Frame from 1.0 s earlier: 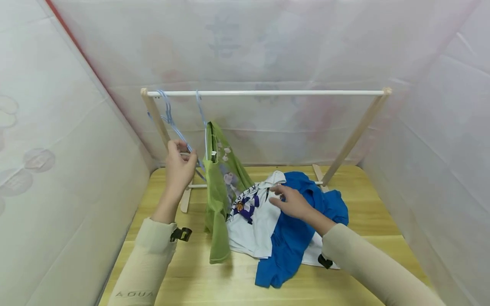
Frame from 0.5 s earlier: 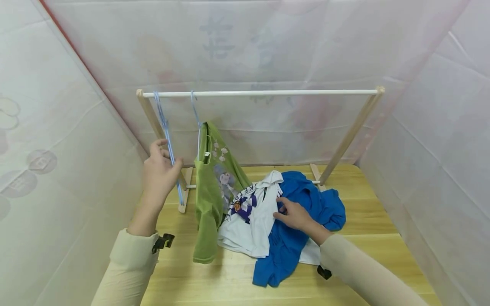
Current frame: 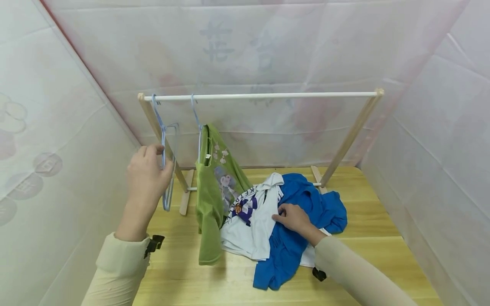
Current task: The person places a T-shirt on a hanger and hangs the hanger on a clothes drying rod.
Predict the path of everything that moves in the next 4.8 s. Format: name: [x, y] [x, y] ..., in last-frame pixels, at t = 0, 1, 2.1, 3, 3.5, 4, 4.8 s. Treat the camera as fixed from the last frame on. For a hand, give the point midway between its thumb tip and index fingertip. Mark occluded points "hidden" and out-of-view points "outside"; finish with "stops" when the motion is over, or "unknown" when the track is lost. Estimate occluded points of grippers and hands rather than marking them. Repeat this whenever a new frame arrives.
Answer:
light blue wire hanger: [165, 151] [159, 140] [78, 112] [202, 126] [258, 150] [276, 170] [268, 179]
white printed T-shirt: [253, 218] [253, 218] [252, 218] [258, 215] [263, 214] [264, 215] [269, 218]
left hand: [164, 155] [152, 152] [18, 141] [167, 152] [224, 176] [253, 196] [252, 204]
right hand: [279, 218] [281, 217] [281, 217] [291, 208] [303, 207] [275, 217] [295, 234]

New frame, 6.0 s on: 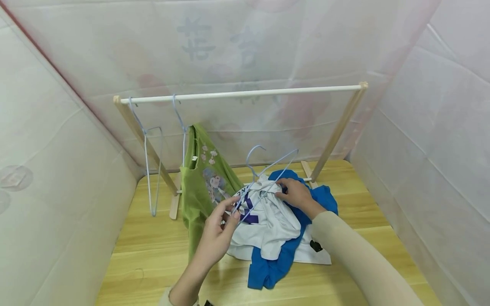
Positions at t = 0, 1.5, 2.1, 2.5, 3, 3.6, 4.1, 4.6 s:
light blue wire hanger: [259, 183] [255, 199] [256, 199] [257, 194] [259, 186] [262, 181] [263, 178] [260, 177]
left hand: [243, 208] [232, 229] [238, 230] [245, 222] [248, 213] [253, 209] stops
right hand: [280, 190] [291, 171] [288, 168] [285, 163] [283, 157] [278, 158] [273, 161] [289, 153]

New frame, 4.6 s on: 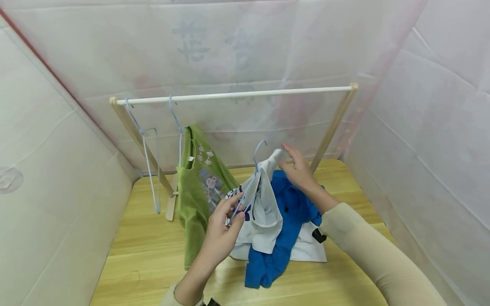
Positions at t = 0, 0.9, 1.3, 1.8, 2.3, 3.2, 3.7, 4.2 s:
light blue wire hanger: [256, 175] [255, 174] [256, 174] [259, 177] [267, 170] [281, 153] [287, 152] [284, 160]
white printed T-shirt: [261, 207] [259, 209] [260, 210] [260, 211] [255, 197] [266, 186] [266, 187] [258, 193]
left hand: [246, 205] [246, 203] [249, 202] [256, 204] [246, 203] [267, 213] [261, 197] [250, 206]
right hand: [284, 153] [264, 162] [259, 167] [259, 166] [272, 149] [292, 124] [306, 122] [306, 130]

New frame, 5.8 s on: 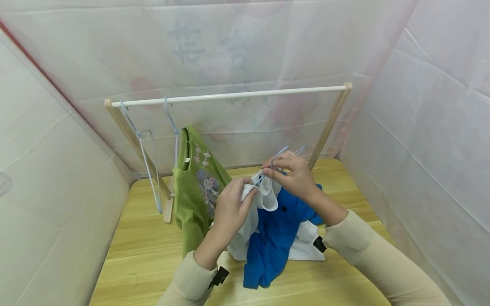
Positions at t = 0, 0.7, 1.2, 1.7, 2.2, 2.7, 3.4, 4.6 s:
light blue wire hanger: [268, 172] [261, 176] [264, 169] [257, 166] [255, 166] [256, 166] [259, 167] [274, 156]
left hand: [257, 187] [258, 177] [253, 186] [242, 192] [236, 192] [235, 193] [238, 196] [226, 200]
right hand: [269, 172] [256, 187] [263, 172] [276, 155] [283, 155] [292, 151] [268, 165] [289, 149]

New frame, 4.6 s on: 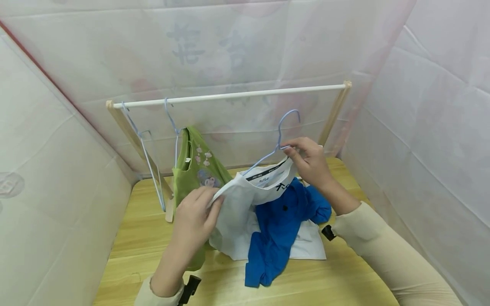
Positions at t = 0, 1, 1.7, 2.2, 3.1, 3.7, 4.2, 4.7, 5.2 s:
light blue wire hanger: [273, 155] [265, 160] [262, 159] [266, 159] [268, 160] [268, 155] [263, 143] [248, 134] [232, 130]
white printed T-shirt: [243, 204] [243, 208] [243, 207] [243, 207] [243, 207] [242, 208] [247, 199] [244, 191] [237, 190]
left hand: [225, 199] [233, 191] [231, 190] [233, 187] [235, 189] [228, 199] [240, 207] [240, 198] [229, 188]
right hand: [288, 148] [285, 151] [286, 150] [285, 146] [284, 152] [283, 146] [273, 129] [256, 116] [238, 112]

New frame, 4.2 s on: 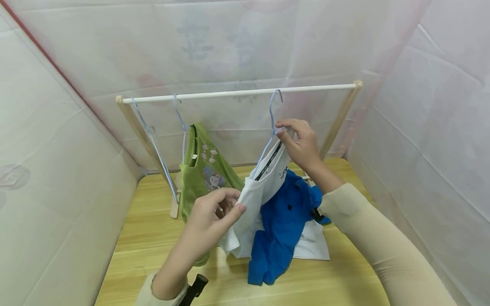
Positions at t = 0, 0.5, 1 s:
light blue wire hanger: [271, 141] [256, 132] [240, 127]
white printed T-shirt: [254, 197] [251, 189] [244, 188]
left hand: [247, 205] [247, 196] [237, 186]
right hand: [281, 128] [264, 114] [246, 110]

